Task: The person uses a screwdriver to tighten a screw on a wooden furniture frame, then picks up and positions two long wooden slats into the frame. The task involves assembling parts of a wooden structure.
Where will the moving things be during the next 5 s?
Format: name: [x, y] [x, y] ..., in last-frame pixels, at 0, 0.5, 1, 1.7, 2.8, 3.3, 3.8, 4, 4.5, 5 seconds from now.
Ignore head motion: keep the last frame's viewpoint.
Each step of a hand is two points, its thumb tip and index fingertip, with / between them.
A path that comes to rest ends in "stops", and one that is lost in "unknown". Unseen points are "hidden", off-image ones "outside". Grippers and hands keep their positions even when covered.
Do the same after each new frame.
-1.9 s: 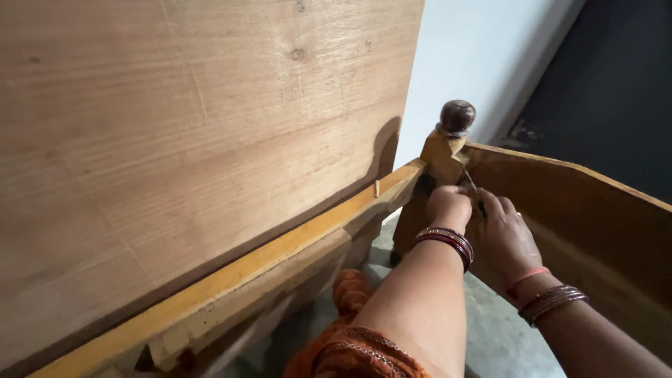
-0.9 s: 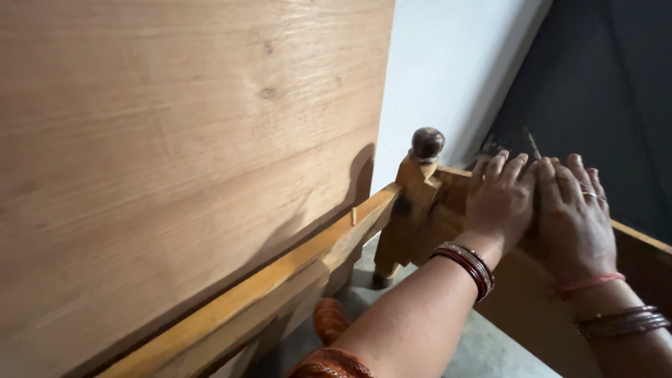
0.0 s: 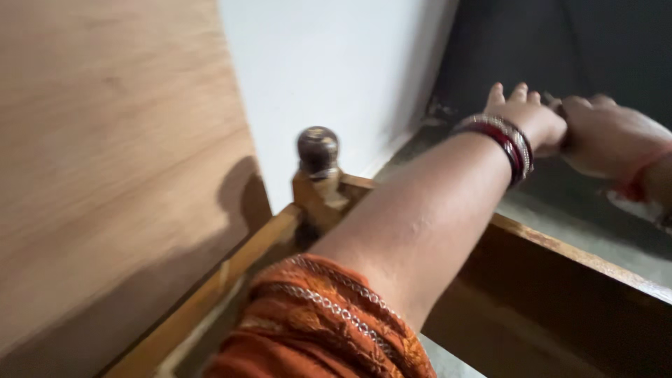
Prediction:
green-handled screwdriver: [552, 102] [567, 133] [590, 123] outside outside outside outside outside [669, 262] [669, 262]
left hand: [553, 125]/[557, 100] [552, 159]/[558, 124] [560, 171]/[577, 150] [619, 207]/[635, 177] [665, 312]/outside outside outside [671, 339]/[659, 356] [652, 320]/[641, 338] [635, 322]/[618, 343]
right hand: [556, 142]/[574, 126] [568, 170]/[567, 155] [581, 187]/[595, 152] [644, 214]/[654, 177] [652, 321]/outside outside outside outside [644, 371]/outside [626, 369]/[628, 360]

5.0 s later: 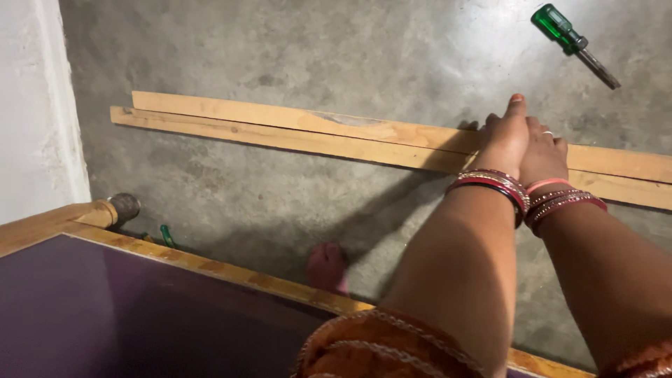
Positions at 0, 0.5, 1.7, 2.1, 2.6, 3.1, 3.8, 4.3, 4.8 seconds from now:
long wooden slat: [430, 136] [424, 136] [445, 155] [476, 159] [511, 199] [482, 237] [435, 272] outside outside
left hand: [518, 90]/[496, 114] [489, 100]/[473, 115] [440, 121]/[434, 142] [462, 126]/[464, 127] [510, 165]/[500, 161] [445, 176]/[428, 160] [438, 214]/[442, 198] [420, 305]/[423, 273] outside/[427, 330]
right hand: [499, 146]/[512, 121] [489, 150]/[493, 118] [495, 173]/[495, 157] [558, 181]/[547, 161] [592, 218]/[578, 225] [572, 223]/[557, 210] [605, 239]/[582, 224] [633, 325]/[600, 300] outside

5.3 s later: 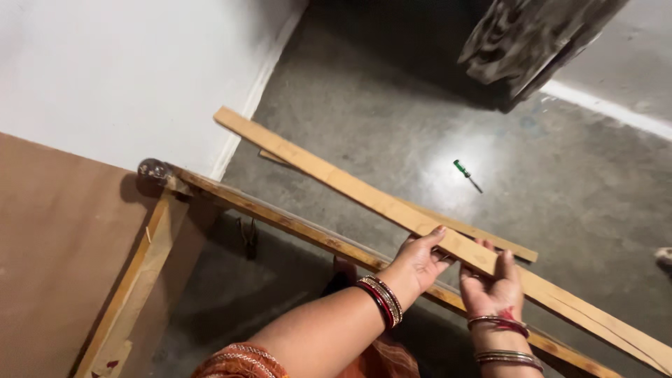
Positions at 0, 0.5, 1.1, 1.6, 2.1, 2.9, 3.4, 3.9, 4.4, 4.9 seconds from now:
long wooden slat: [457, 245] [494, 319] [442, 344] outside outside outside outside outside outside outside
left hand: [440, 226]/[444, 224] [448, 290]/[455, 286] [427, 317]/[435, 310] [400, 360]/[410, 351] outside outside outside outside outside outside
right hand: [511, 251]/[501, 244] [560, 326]/[542, 326] outside/[515, 377] outside outside outside outside outside outside outside

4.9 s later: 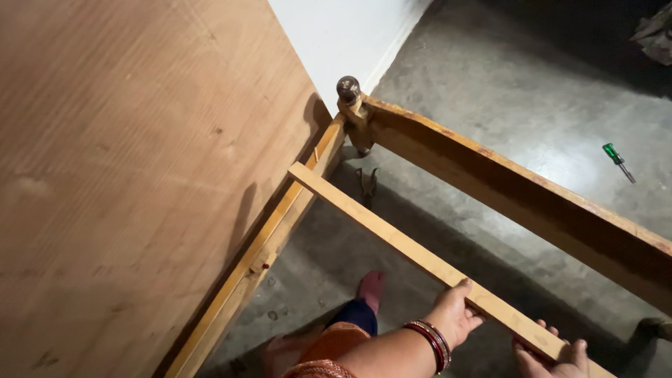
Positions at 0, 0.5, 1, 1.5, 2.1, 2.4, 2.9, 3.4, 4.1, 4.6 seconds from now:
long wooden slat: [470, 292] [465, 294] [453, 294] [450, 301] [443, 317] [440, 328] [410, 345] [400, 355] [429, 373] [424, 369]
left hand: [467, 280]/[475, 283] [456, 282]/[465, 284] [449, 280]/[456, 283] [445, 289]/[449, 291] [430, 305]/[430, 301] [427, 321]/[428, 317] [402, 340]/[403, 335] [391, 350]/[394, 347] [421, 362]/[420, 355] [419, 356]/[418, 354]
right hand: [586, 341]/[558, 330] [564, 336]/[544, 326] [554, 337]/[536, 324] [534, 346]/[524, 332] [523, 364]/[511, 348] outside/[516, 366] outside outside outside outside

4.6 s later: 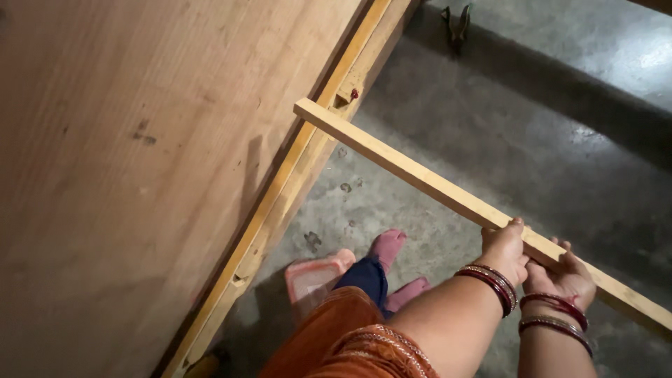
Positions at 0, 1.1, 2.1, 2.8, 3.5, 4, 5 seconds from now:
long wooden slat: [520, 236] [489, 244] [500, 237] [505, 238] [496, 244] [502, 242] [520, 225]
left hand: [518, 220]/[511, 221] [499, 238]/[496, 237] [503, 220]/[490, 225] [502, 216]/[489, 221] [487, 217]/[480, 222] [491, 213]/[486, 216] [512, 198]/[503, 206]
right hand: [572, 252]/[569, 244] [539, 254]/[527, 250] [550, 260]/[539, 257] [552, 259]/[542, 254] [538, 262]/[524, 255] [540, 256]/[524, 249] [566, 237]/[551, 234]

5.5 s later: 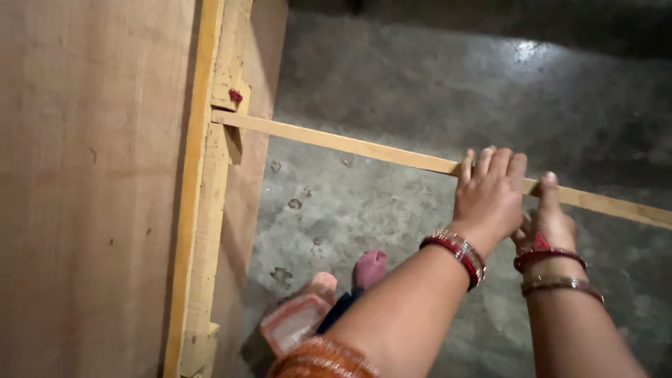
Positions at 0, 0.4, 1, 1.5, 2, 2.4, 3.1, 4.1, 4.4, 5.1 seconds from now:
long wooden slat: [504, 181] [508, 176] [507, 175] [511, 177] [506, 178] [505, 181] [486, 181] [500, 189] [477, 184] [504, 193]
left hand: [515, 187]/[514, 164] [509, 181]/[514, 169] [504, 176]/[511, 163] [504, 181]/[511, 168] [485, 180]/[491, 166] [483, 177]/[486, 168] [412, 167]/[416, 164] [417, 177]/[419, 170] [441, 176]/[442, 165] [431, 182]/[442, 171]
right hand: [550, 179]/[533, 194] [524, 205]/[550, 170] [542, 188]/[542, 183] [518, 197]/[523, 178] [521, 185]/[527, 179] [530, 188]/[533, 184] [469, 187]/[467, 171] [471, 189]/[465, 176] [466, 201]/[463, 159] [476, 187]/[486, 145]

